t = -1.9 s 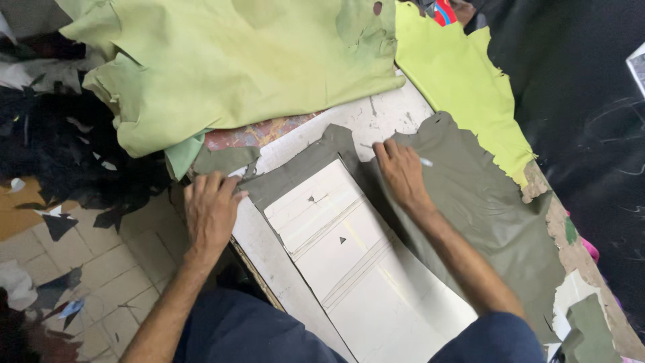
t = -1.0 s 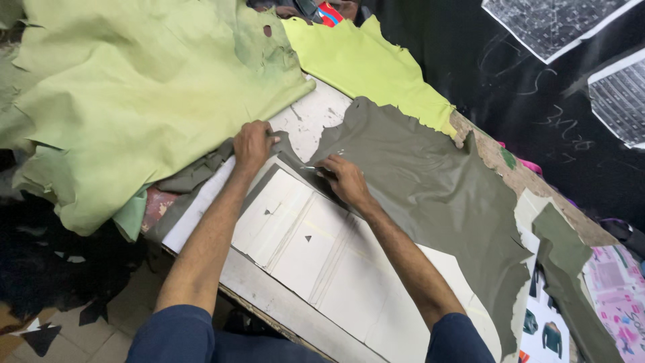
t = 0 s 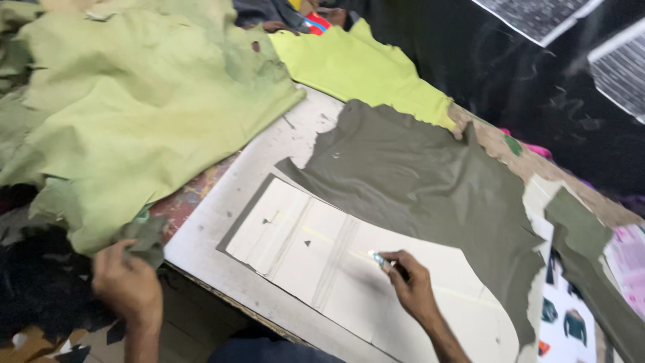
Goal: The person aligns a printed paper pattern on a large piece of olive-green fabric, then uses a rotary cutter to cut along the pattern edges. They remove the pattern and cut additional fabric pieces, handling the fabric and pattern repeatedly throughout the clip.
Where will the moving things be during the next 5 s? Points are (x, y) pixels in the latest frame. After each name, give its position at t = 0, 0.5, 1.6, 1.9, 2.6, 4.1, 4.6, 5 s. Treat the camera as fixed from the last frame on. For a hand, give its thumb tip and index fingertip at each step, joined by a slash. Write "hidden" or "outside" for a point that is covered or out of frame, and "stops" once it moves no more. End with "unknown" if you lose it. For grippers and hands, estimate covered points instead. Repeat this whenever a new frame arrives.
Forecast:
long cream sleeve pattern: (368, 277) (368, 277) (368, 277) (368, 277) (368, 277) (370, 306) outside hidden
ragged olive leather scrap strip: (144, 240) outside outside outside outside outside stops
teal craft knife: (383, 261) hidden outside outside hidden outside stops
left hand: (138, 251)/(138, 241) outside outside outside outside unknown
right hand: (379, 266)/(377, 256) outside outside outside outside outside outside unknown

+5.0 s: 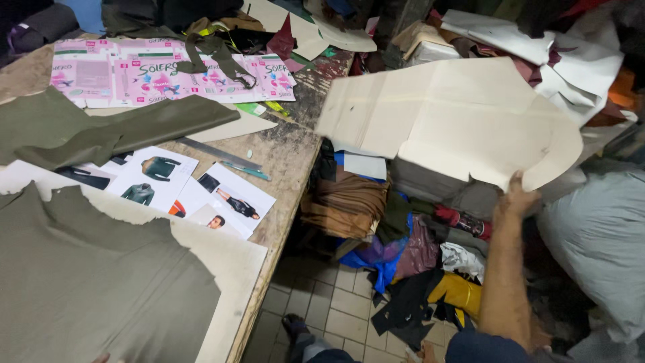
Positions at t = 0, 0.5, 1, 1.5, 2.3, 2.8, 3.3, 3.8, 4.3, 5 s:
long cream sleeve pattern: (453, 116) (404, 132) stops
olive leather sleeve piece: (106, 129) (106, 129) (123, 121) (137, 151) (156, 265) outside outside outside outside outside
right hand: (511, 168)/(521, 165) (351, 150)/(345, 154) (229, 103)/(240, 89) (230, 163)/(224, 158) (303, 114)/(303, 108) (188, 256)/(169, 260) (117, 354)/(88, 345) (117, 316)/(104, 317) outside/(149, 356) outside/(141, 358)

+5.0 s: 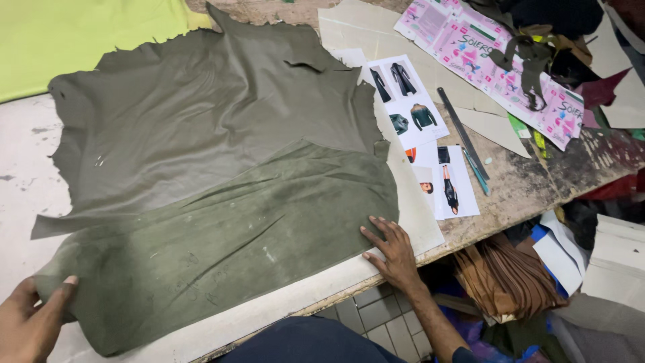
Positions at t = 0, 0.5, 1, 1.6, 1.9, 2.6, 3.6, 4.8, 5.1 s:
large olive-green leather hide: (207, 111) (207, 111) (207, 111) (207, 111) (207, 111) (207, 111) (220, 111) (232, 210) (235, 202)
olive leather sleeve piece: (232, 247) (326, 212) (338, 213) (482, 188) (500, 32) outside stops
left hand: (78, 280)/(61, 281) (367, 204)/(341, 180) (348, 208)/(322, 196) (544, 129)/(537, 122) outside (433, 161)/(420, 141) (98, 220)/(51, 229) (75, 341)/(65, 351) (73, 338)/(59, 341)
right hand: (363, 255)/(363, 228) (413, 255)/(413, 240) (486, 221)/(483, 212) (514, 185)/(510, 176) (508, 190)/(503, 180) (509, 188)/(508, 177) (376, 137)/(383, 137) (394, 279)/(393, 261) (397, 287)/(397, 263)

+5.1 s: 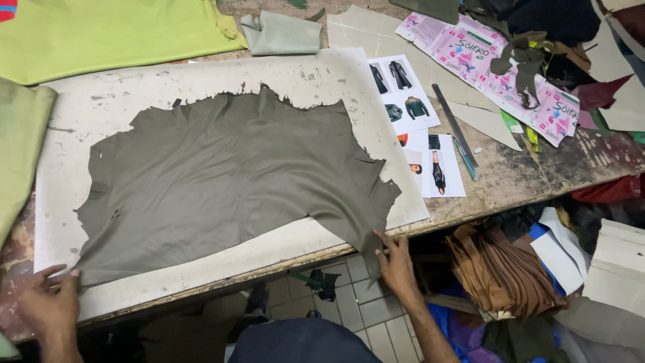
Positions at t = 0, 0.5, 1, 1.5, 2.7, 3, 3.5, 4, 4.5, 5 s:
large olive-green leather hide: (237, 176) (230, 179) (220, 175) (219, 177) (224, 184) (240, 182) (248, 160) stops
small cardboard pattern with colorful printed side: (484, 123) (484, 123) (484, 123) (484, 123) (484, 123) (484, 123) (484, 123) (491, 131) (571, 26) (360, 138)
left hand: (79, 272)/(67, 273) (93, 235)/(84, 248) (70, 230)/(59, 238) (60, 230)/(52, 232) (242, 170)/(207, 156) (399, 259)/(404, 231) (417, 209)/(415, 178) (441, 188)/(439, 167) (449, 183)/(448, 155) (361, 157)/(358, 157)
right hand: (377, 253)/(379, 231) (316, 189)/(322, 164) (340, 172)/(345, 151) (276, 163)/(303, 140) (377, 193)/(393, 170) (403, 195)/(413, 187) (416, 187)/(411, 175) (520, 133)/(525, 131) (604, 40)/(592, 40) (419, 154)/(424, 132)

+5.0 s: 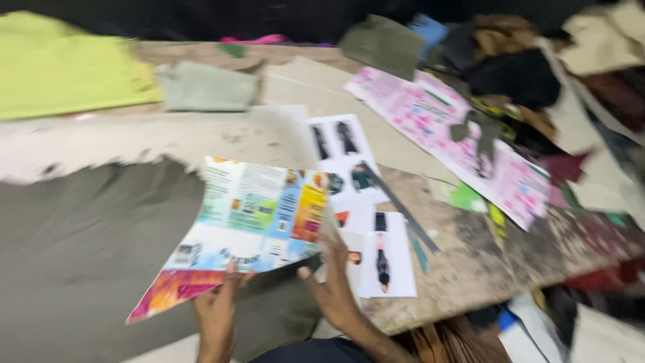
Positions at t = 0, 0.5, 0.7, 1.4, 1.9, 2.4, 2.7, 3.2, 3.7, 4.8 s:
large olive-green leather hide: (111, 257) (111, 257) (111, 257) (104, 229) (118, 224) (125, 217) (132, 216) (154, 219) stops
small cardboard pattern with colorful printed side: (247, 227) (128, 317) (54, 317) (29, 303) (41, 300) (32, 307) (35, 305) (6, 317) outside outside
left hand: (230, 265)/(234, 259) outside outside outside outside outside outside outside outside outside
right hand: (299, 270)/(314, 235) (173, 324)/(154, 291) (95, 341)/(75, 305) (12, 355)/(11, 314) (20, 356)/(20, 317) (9, 359)/(8, 321) (6, 359)/(4, 320) (7, 362)/(7, 322) outside outside/(7, 324)

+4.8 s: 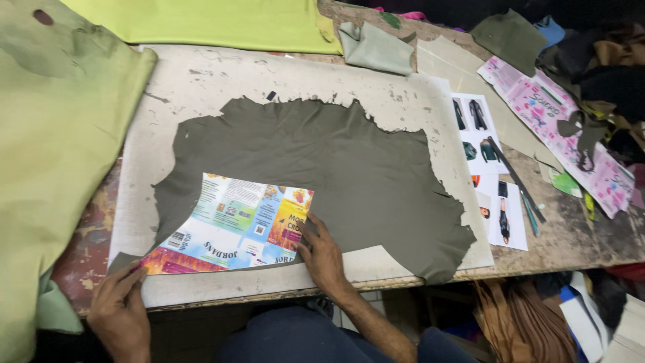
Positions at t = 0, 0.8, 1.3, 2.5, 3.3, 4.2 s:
small cardboard pattern with colorful printed side: (237, 227) (236, 228) (239, 228) (288, 191) (428, 219) (427, 225)
left hand: (139, 279)/(140, 273) (136, 279)/(136, 272) (141, 277)/(138, 269) (275, 237)/(275, 229) (395, 239)/(384, 232) (385, 256)/(385, 242)
right hand: (294, 246)/(299, 222) (291, 249)/(293, 229) (293, 251)/(296, 227) (361, 264)/(376, 224) (482, 256)/(481, 238) (503, 260)/(502, 244)

